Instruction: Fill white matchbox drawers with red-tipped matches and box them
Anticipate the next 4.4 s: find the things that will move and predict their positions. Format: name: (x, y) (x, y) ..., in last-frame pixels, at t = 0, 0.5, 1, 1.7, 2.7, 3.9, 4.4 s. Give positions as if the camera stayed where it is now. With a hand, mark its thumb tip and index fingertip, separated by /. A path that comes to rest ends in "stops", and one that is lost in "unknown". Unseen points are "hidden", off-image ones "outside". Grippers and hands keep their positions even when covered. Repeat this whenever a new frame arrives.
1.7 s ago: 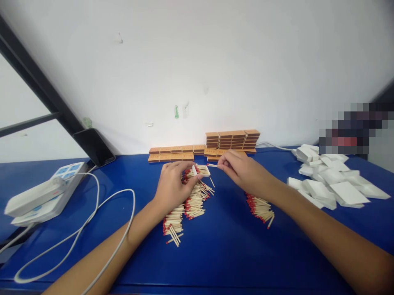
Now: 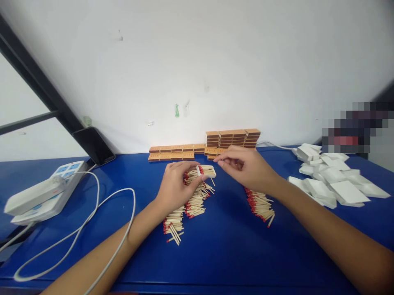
white matchbox drawer full of matches: (207, 171) (206, 169) (196, 160) (199, 160) (200, 162) (204, 176) (185, 152)
orange matchbox sleeve: (239, 152) (239, 151) (228, 147) (216, 156) (216, 159) (208, 172) (191, 151)
left hand: (207, 176)/(202, 166) (205, 175)/(200, 165) (197, 166)/(192, 157) (198, 165)/(194, 157) (201, 169)/(196, 159) (205, 180)/(206, 164) (190, 155)/(186, 151)
right hand: (222, 161)/(215, 163) (237, 148)/(243, 156) (229, 145)/(235, 154) (217, 155)/(228, 166) (218, 153)/(228, 165) (203, 180)/(201, 159) (222, 156)/(223, 159)

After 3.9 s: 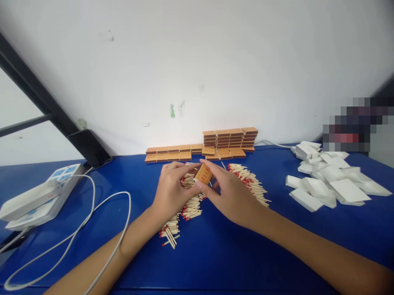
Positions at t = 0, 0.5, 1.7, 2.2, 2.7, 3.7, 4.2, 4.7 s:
white matchbox drawer full of matches: (200, 178) (182, 153) hidden hidden hidden hidden hidden hidden
orange matchbox sleeve: (204, 174) (187, 152) (189, 154) (196, 154) stops
white matchbox drawer: hidden hidden hidden hidden (282, 161) (273, 169) (269, 166) (203, 170)
left hand: (201, 181)/(201, 166) (186, 156)/(182, 151) (197, 155)/(194, 150) (185, 173)/(183, 169) (187, 177)/(184, 174) (196, 184)/(193, 178) (195, 185)/(192, 179) (199, 188)/(193, 180)
right hand: (198, 181)/(197, 160) (218, 157)/(219, 159) (243, 142)/(241, 147) (286, 136)/(292, 137) (306, 143)/(309, 142) (265, 164)/(273, 162) (265, 167)/(266, 158) (204, 175)/(209, 171)

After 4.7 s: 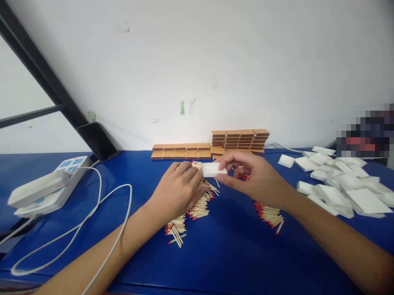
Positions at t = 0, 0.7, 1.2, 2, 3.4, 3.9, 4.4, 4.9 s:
white matchbox drawer: (213, 170) (209, 174) (205, 171) (204, 175) (203, 172) (207, 175) (203, 170) (208, 177)
red-tipped match: (217, 183) (217, 181) (217, 180) (223, 176) (219, 177) (208, 178) hidden hidden
red-tipped match: hidden hidden hidden hidden (217, 187) (217, 187) (215, 186) (213, 171)
left hand: (209, 187)/(202, 179) (204, 182)/(202, 167) (201, 178)/(199, 165) (202, 183)/(200, 169) (200, 179)/(198, 167) (205, 184)/(203, 171) (200, 179)/(199, 166) (205, 185)/(204, 171)
right hand: (216, 174)/(220, 171) (214, 180)/(210, 174) (217, 185)/(222, 187) (230, 178)/(234, 182) (225, 175)/(227, 179) (216, 173)/(216, 178) (220, 185)/(223, 189) (220, 170)/(224, 175)

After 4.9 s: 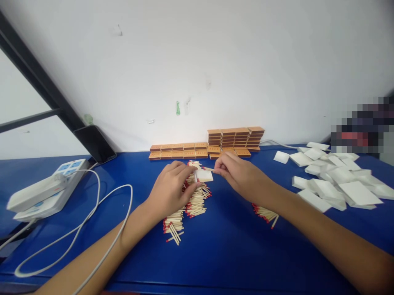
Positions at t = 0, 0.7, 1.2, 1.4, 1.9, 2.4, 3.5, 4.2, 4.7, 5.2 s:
right hand: (215, 169)/(219, 173) (243, 152)/(245, 155) (245, 164)/(246, 167) (249, 165)/(250, 168) (244, 159)/(247, 164) (245, 162)/(246, 165) (245, 157)/(245, 163) (215, 172)/(215, 177) (237, 159)/(242, 164) (244, 162)/(244, 165)

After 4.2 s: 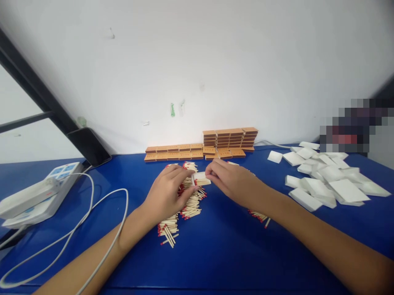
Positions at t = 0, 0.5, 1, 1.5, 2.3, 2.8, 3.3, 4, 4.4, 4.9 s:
right hand: (209, 173)/(209, 177) (231, 159)/(237, 164) (238, 162)/(238, 165) (237, 159)/(238, 163) (228, 157)/(231, 163) (238, 163)/(239, 166) (239, 164)/(239, 167) (239, 165)/(240, 167) (240, 165)/(241, 167) (215, 178)/(218, 182)

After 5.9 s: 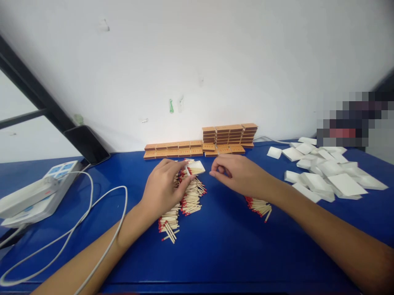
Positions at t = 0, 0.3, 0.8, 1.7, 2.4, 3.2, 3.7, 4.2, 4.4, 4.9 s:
white matchbox drawer: (195, 168) (195, 167) (196, 168) (195, 166) (194, 167) (195, 167) (194, 167) (203, 176) (199, 171) (198, 169)
red-tipped match: hidden hidden hidden hidden (201, 181) (211, 188) (213, 179) (202, 173) hidden hidden
left hand: (194, 176)/(190, 164) (192, 175)/(189, 165) (193, 175)/(190, 166) (192, 174)/(189, 164) (192, 174)/(189, 164) (193, 175)/(189, 164) (192, 174)/(189, 164) (201, 184)/(201, 170) (197, 178)/(195, 166) (194, 177)/(191, 165)
right hand: (213, 172)/(216, 175) (206, 187)/(208, 189) (207, 186)/(209, 190) (206, 182)/(208, 185) (208, 184)/(209, 186) (214, 182)/(210, 188) (216, 175)/(219, 180) (207, 172)/(207, 175) (217, 159)/(218, 162) (232, 157)/(238, 161)

